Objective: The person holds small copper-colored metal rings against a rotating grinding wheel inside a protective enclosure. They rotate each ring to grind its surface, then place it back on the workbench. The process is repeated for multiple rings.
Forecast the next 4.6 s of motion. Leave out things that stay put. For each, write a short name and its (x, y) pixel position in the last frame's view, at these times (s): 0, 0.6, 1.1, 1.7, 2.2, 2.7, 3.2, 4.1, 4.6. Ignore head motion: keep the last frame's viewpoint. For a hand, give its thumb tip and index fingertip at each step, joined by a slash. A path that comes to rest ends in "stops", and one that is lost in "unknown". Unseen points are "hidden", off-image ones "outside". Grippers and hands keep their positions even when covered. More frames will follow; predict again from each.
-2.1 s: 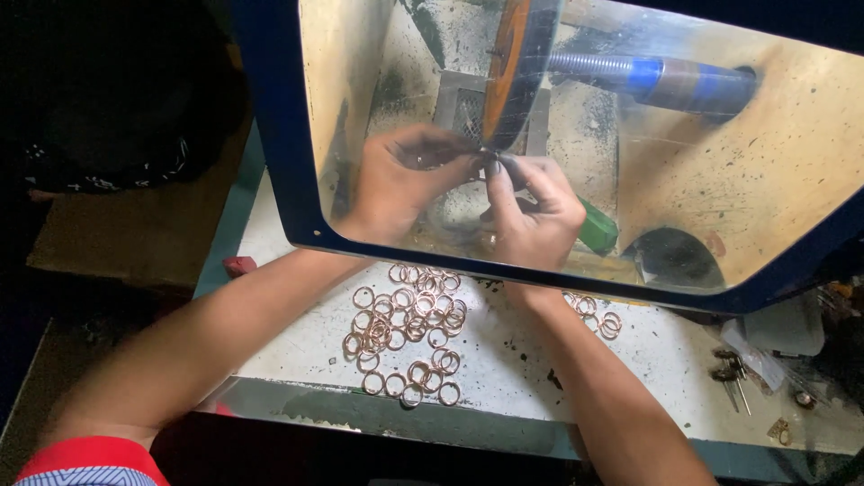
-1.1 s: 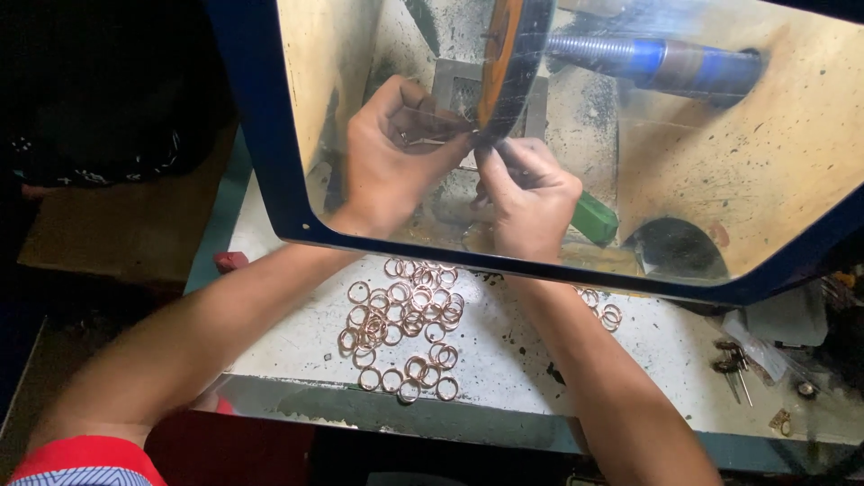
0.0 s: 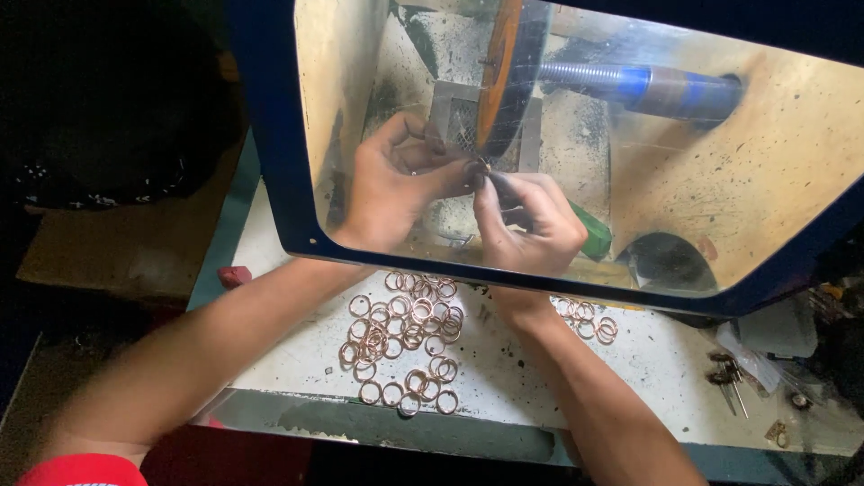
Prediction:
left hand: (475, 166)/(445, 143) (476, 155)/(451, 140) (476, 153)/(451, 138) (470, 178)/(440, 161) (480, 161)/(435, 149) (481, 162)/(437, 149) (487, 169)/(445, 149) (471, 175)/(432, 165) (473, 186)/(435, 164)
right hand: (485, 170)/(486, 169) (487, 163)/(483, 163) (489, 161)/(486, 158) (486, 185)/(491, 172) (489, 168)/(479, 167) (492, 167)/(485, 159) (504, 164)/(503, 153) (484, 184)/(481, 174) (489, 193)/(489, 178)

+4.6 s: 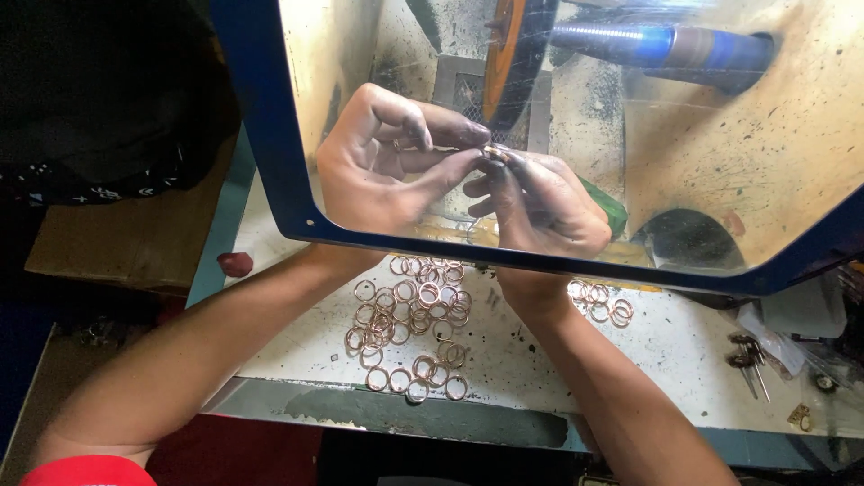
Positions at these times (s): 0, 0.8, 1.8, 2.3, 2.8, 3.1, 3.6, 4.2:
copper-colored metal ring: (493, 154) (476, 132) (490, 144) (478, 136) (497, 147) (490, 146) (477, 135) (491, 148)
left hand: (476, 160)/(434, 136) (473, 127)/(438, 116) (495, 141)/(450, 111) (477, 136)/(441, 106) (487, 151)/(450, 124) (492, 151)/(449, 106) (472, 133)/(436, 97) (488, 149)/(456, 113)
right hand: (494, 169)/(493, 153) (483, 134)/(479, 129) (497, 146)/(496, 140) (483, 133)/(481, 136) (503, 153)/(507, 141) (495, 151)/(490, 148) (478, 133)/(470, 143) (497, 153)/(503, 140)

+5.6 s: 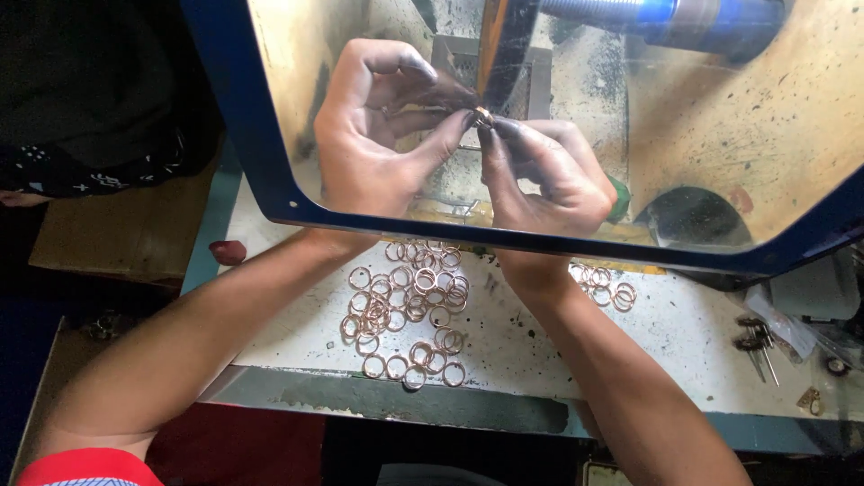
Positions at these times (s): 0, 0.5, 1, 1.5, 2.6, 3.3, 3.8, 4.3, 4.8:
right hand: (486, 129)/(492, 114) (486, 125)/(492, 116) (472, 111)/(467, 123) (487, 130)/(489, 118) (479, 113)/(482, 102) (484, 121)/(486, 107) (495, 117)/(496, 99) (485, 121)/(484, 106) (488, 116)/(488, 101)

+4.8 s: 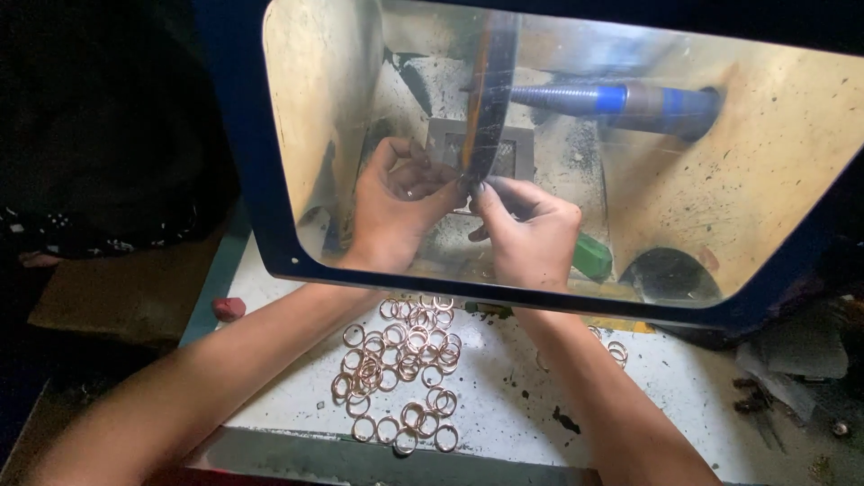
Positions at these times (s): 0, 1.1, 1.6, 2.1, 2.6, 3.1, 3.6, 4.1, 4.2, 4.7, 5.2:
copper-colored metal ring: (468, 188) (460, 186) (459, 195) (462, 186) (459, 186) (462, 184) (465, 183) (552, 344) (577, 372) (579, 401) hidden
copper-colored metal ring: (445, 437) (445, 437) (445, 437) (445, 437) (445, 437) (445, 437) (445, 437) (445, 437) (445, 437) (444, 436) (487, 253)
thin metal rod: hidden (488, 186) (435, 196) (492, 185) (494, 184) (492, 183) hidden hidden hidden hidden hidden
left hand: (471, 183)/(430, 159) (458, 183)/(422, 160) (456, 194)/(410, 180) (459, 183)/(425, 159) (465, 181)/(441, 152) (466, 179)/(450, 155) (464, 182)/(450, 157) (425, 173)/(410, 165) (431, 178)/(416, 169) (431, 180)/(420, 172) (448, 198)/(452, 192)
right hand: (477, 186)/(478, 174) (464, 189)/(469, 179) (472, 196)/(475, 187) (469, 188)/(476, 177) (453, 197)/(463, 177) (453, 186)/(462, 174) (457, 184)/(466, 177) (561, 348)/(555, 328) (601, 373)/(588, 346) (439, 453)/(448, 434) (470, 260)/(479, 248)

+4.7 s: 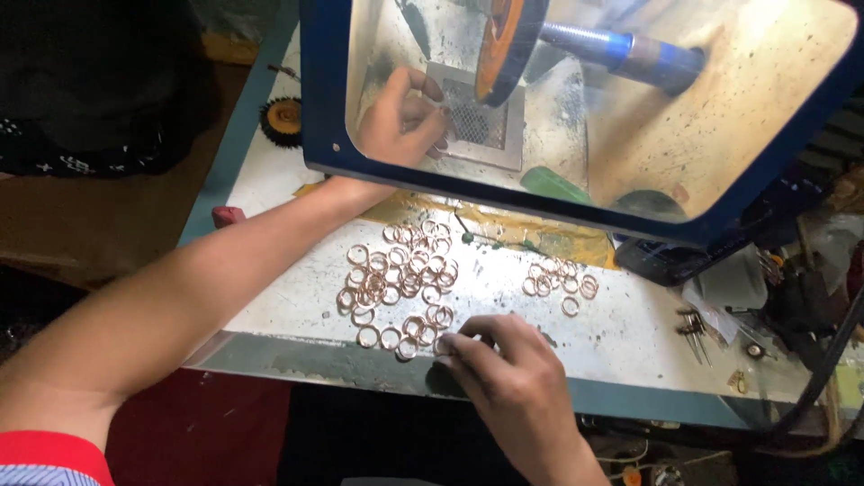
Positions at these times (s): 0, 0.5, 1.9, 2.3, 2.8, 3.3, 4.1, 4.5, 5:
copper-colored metal ring: (443, 346) (492, 184) hidden hidden hidden hidden (465, 126) (478, 132) (483, 128)
thin metal rod: hidden hidden (420, 111) (417, 110) (422, 114) (420, 115) (439, 121) (453, 121) hidden
left hand: (447, 109)/(436, 101) (460, 129)/(463, 124) (448, 114)/(443, 97) (448, 113)/(443, 94) (454, 115)/(448, 99) (453, 117)/(445, 101) (465, 126)/(452, 101) (480, 131)/(474, 110) (481, 123)/(482, 110)
right hand: (443, 354)/(452, 337) (482, 183)/(488, 176) (464, 162)/(473, 145) (484, 105)/(526, 120) (487, 104)/(526, 132) (496, 109)/(532, 139) (479, 172)/(473, 171) (492, 134)/(487, 123) (496, 125)/(496, 119)

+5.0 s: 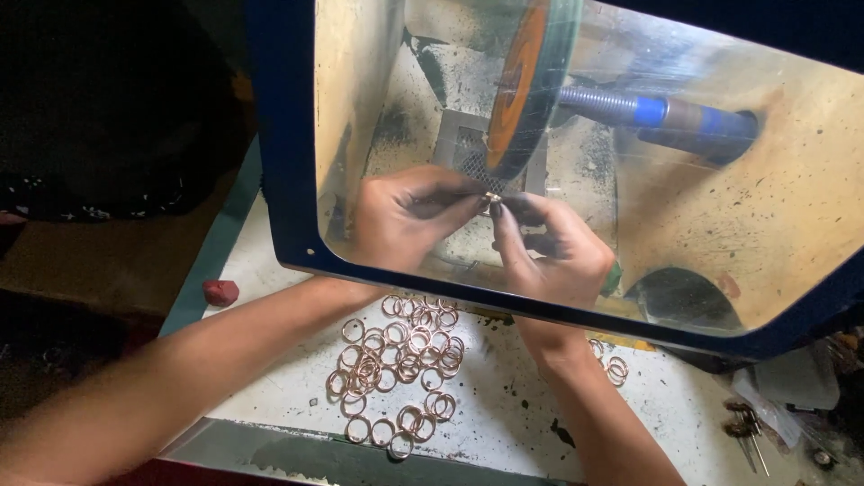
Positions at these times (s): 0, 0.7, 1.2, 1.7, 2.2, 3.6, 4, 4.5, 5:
copper-colored metal ring: (490, 200) (487, 185) (483, 181) (499, 190) (481, 181) (503, 193) (490, 182) stops
thin metal rod: hidden hidden hidden (523, 194) hidden (465, 181) (536, 195) stops
left hand: (486, 200)/(486, 186) (489, 180)/(483, 168) (483, 177)/(478, 156) (488, 195)/(462, 171) (477, 181)/(446, 160) (498, 191)/(452, 158) (485, 180)/(437, 155) (491, 186)/(435, 162) (496, 182)/(437, 160)
right hand: (502, 202)/(503, 196) (494, 184)/(497, 183) (490, 177)/(494, 177) (492, 199)/(493, 193) (485, 179)/(487, 174) (512, 195)/(513, 188) (487, 190)/(487, 184) (494, 187)/(494, 181) (496, 185)/(496, 179)

